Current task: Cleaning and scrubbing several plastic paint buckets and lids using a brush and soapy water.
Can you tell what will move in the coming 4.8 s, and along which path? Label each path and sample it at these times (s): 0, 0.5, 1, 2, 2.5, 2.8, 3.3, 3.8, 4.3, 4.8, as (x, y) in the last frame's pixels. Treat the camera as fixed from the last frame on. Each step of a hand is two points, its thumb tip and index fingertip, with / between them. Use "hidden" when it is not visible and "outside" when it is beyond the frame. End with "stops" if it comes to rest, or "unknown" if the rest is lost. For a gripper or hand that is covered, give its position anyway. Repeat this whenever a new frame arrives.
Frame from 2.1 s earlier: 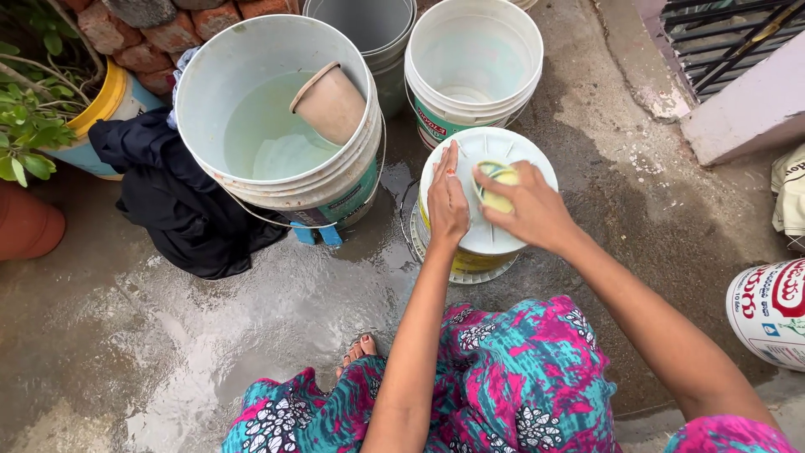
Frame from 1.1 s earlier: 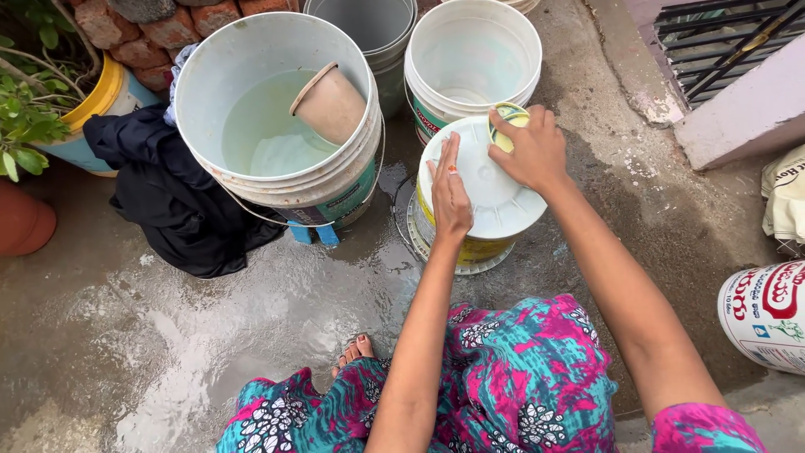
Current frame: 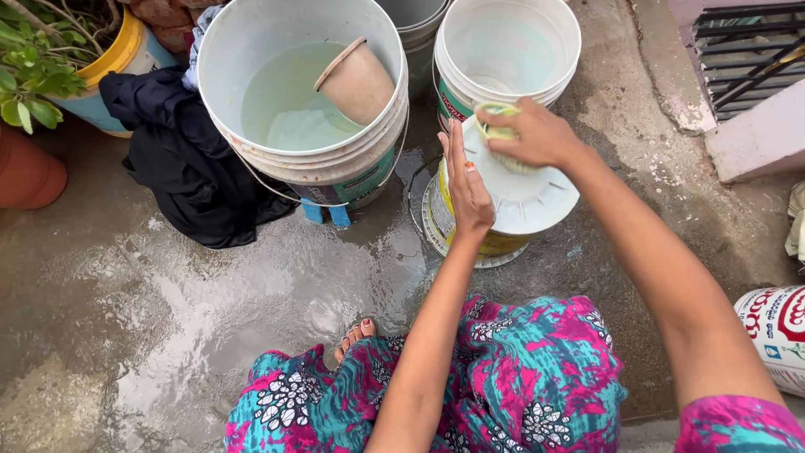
pale yellow scrub brush: (499, 130) (566, 150) (562, 240) (487, 212) (446, 227) (501, 191) (483, 204) (492, 199) (539, 195) (515, 202)
left hand: (468, 165)/(452, 126) (475, 163)/(456, 124) (489, 134)/(462, 122) (416, 220)/(420, 220) (422, 179)/(428, 170) (420, 179)/(428, 170) (419, 176)/(428, 168) (416, 179)/(426, 171) stops
right hand: (482, 155)/(472, 122) (547, 172)/(549, 130) (587, 234)/(586, 219) (474, 212)/(494, 166) (439, 244)/(441, 200) (468, 214)/(480, 170) (464, 218)/(475, 178) (470, 213)/(481, 174) (507, 208)/(524, 169) (481, 219)/(492, 179)

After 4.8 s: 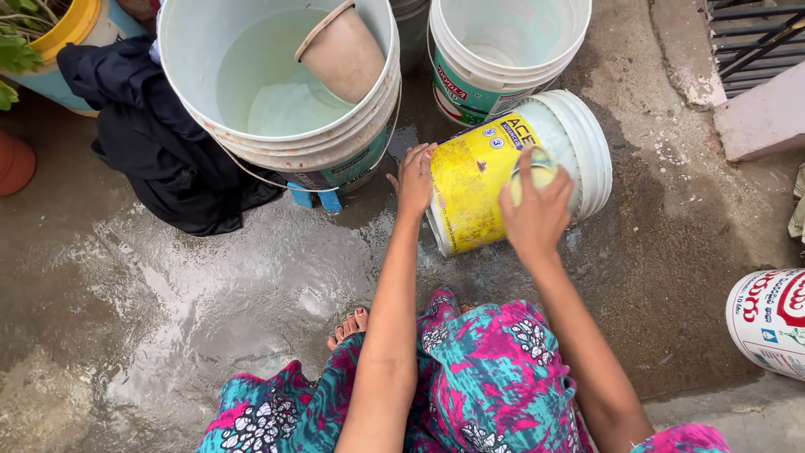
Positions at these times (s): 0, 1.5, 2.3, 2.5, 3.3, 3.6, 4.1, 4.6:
pale yellow scrub brush: (532, 177) (454, 202) (539, 158) (449, 208) (512, 183) (474, 220) (453, 165) (464, 225)
right hand: (494, 195)/(509, 152) (447, 212)/(449, 172) (503, 176)/(522, 135) (441, 222)/(442, 183) (487, 196)/(498, 159) (458, 242)/(454, 204) (437, 191)/(437, 149) (448, 240)/(444, 207)

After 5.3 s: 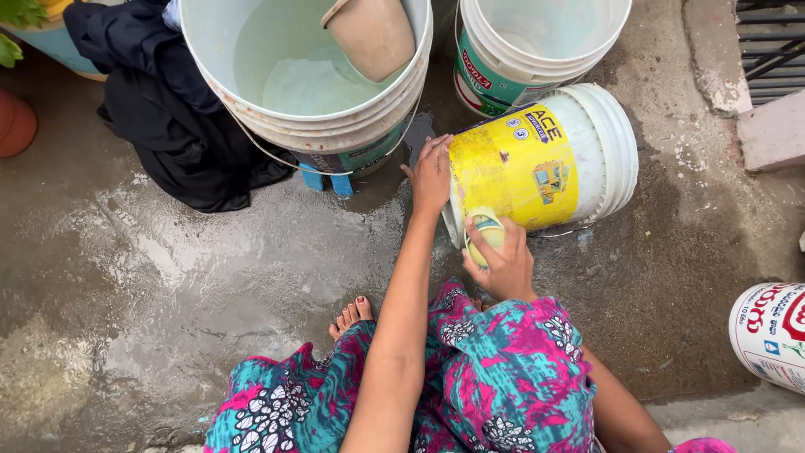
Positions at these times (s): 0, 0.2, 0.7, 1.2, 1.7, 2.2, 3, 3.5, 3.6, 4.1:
yellow and purple paint bucket: (541, 164) (542, 163) (538, 161) (548, 167) (541, 154) (542, 158) (543, 155) (535, 162) (540, 167) (565, 202)
pale yellow scrub brush: (483, 239) (487, 232) (496, 162) (560, 232) (599, 126) (584, 84) (584, 77) (624, 142) (631, 152) (645, 258)
left hand: (445, 148)/(453, 138) (445, 146)/(452, 137) (439, 143)/(445, 134) (514, 161)/(492, 134) (551, 158)/(548, 117) (553, 152)/(546, 110) (558, 153)/(547, 109) (532, 141)/(502, 117) (522, 151)/(491, 129) (525, 202)/(510, 165)
right hand: (469, 251)/(469, 220) (469, 246)/(467, 213) (468, 177)/(478, 135) (534, 241)/(555, 210) (568, 149)/(587, 105) (568, 108)/(574, 63) (563, 103)/(575, 54) (590, 158)/(626, 115) (601, 166)/(645, 125) (632, 264)/(695, 239)

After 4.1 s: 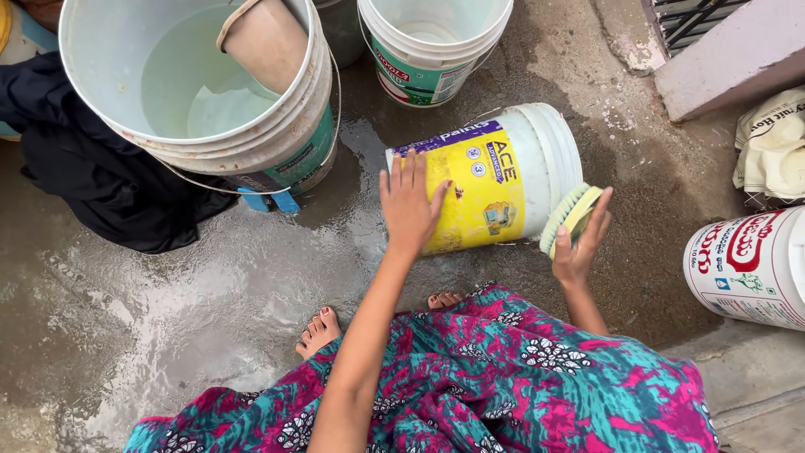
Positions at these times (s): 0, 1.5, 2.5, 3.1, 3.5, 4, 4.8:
yellow and purple paint bucket: (485, 180) (474, 170) (470, 153) (471, 153) (469, 154) stops
pale yellow scrub brush: (571, 220) (444, 236) (425, 224) (436, 228) (440, 235) (421, 235) (490, 185)
left hand: (449, 188)/(428, 155) (426, 160)/(420, 141) (421, 152)/(418, 134) (419, 151)/(415, 134) (418, 149)/(414, 132) (418, 148)/(415, 133) (422, 147)/(421, 131)
right hand: (559, 228)/(612, 193) (430, 247)/(437, 213) (420, 232)/(429, 194) (425, 237)/(434, 202) (439, 239)/(446, 208) (421, 238)/(423, 203) (463, 198)/(478, 165)

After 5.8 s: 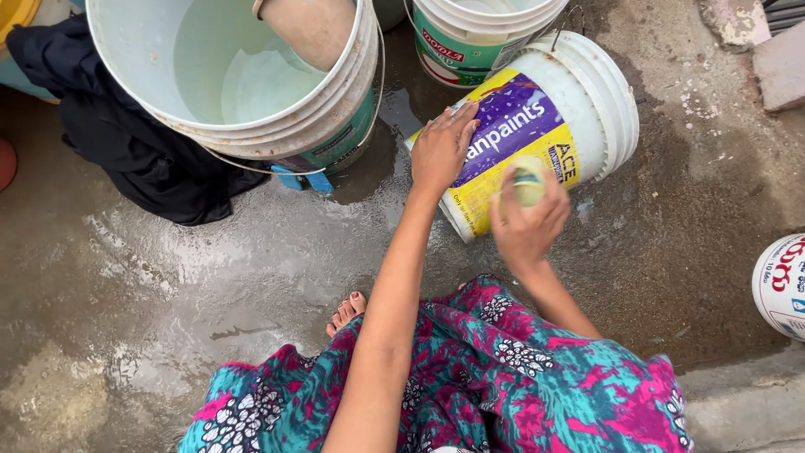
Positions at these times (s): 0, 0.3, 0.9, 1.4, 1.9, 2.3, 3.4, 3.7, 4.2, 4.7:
yellow and purple paint bucket: (526, 133) (523, 137) (523, 135) (524, 138) (532, 142) (539, 146) (537, 146) (516, 139) (520, 170) (529, 173)
pale yellow scrub brush: (523, 185) (551, 184) (597, 156) (602, 146) (610, 145) (538, 171) (605, 145) (607, 157) (635, 207) (557, 122)
left hand: (475, 124)/(474, 105) (473, 126)/(473, 107) (477, 128)/(477, 108) (485, 140)/(486, 121) (475, 148)/(484, 136) (450, 152)/(473, 138) (476, 186)/(429, 186) (473, 189)/(431, 162) (458, 195)/(407, 163) (482, 219)/(429, 142)
right hand: (491, 197)/(501, 171) (522, 187)/(542, 156) (548, 168)/(573, 129) (563, 162)/(581, 120) (563, 168)/(581, 124) (526, 189)/(528, 152) (593, 139)/(622, 89) (600, 149)/(637, 96) (608, 183)/(672, 130) (535, 128)/(560, 83)

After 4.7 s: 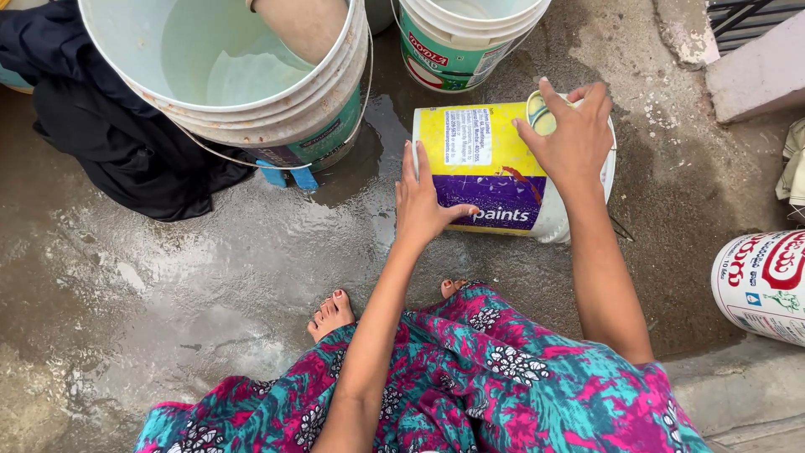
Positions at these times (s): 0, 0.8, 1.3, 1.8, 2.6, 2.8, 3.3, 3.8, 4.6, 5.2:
yellow and purple paint bucket: (513, 172) (523, 153) stops
pale yellow scrub brush: (546, 116) (506, 134) (527, 105) (512, 79) (405, 231) (379, 247) (336, 238) stops
beige plastic mug: (302, 21) (302, 21) (302, 21) (302, 21) (302, 21) (302, 21) (302, 21) (302, 21) (291, 9) outside
left hand: (468, 217)/(415, 141) (458, 196)/(416, 129) (462, 209)/(417, 132) (429, 195)/(419, 150) (394, 213)/(398, 210) (373, 231)/(372, 226) (354, 219)/(329, 195) (304, 83)/(270, 27) (291, 62)/(289, 44) (265, 29)/(238, 3)
right hand: (520, 127)/(543, 84) (473, 140)/(500, 95) (499, 109)/(526, 62) (490, 87)/(514, 44) (422, 194)/(407, 179) (391, 218)/(385, 197) (364, 226)/(358, 195) (310, 67)/outside (329, 55)/(332, 46) (274, 23)/(267, 4)

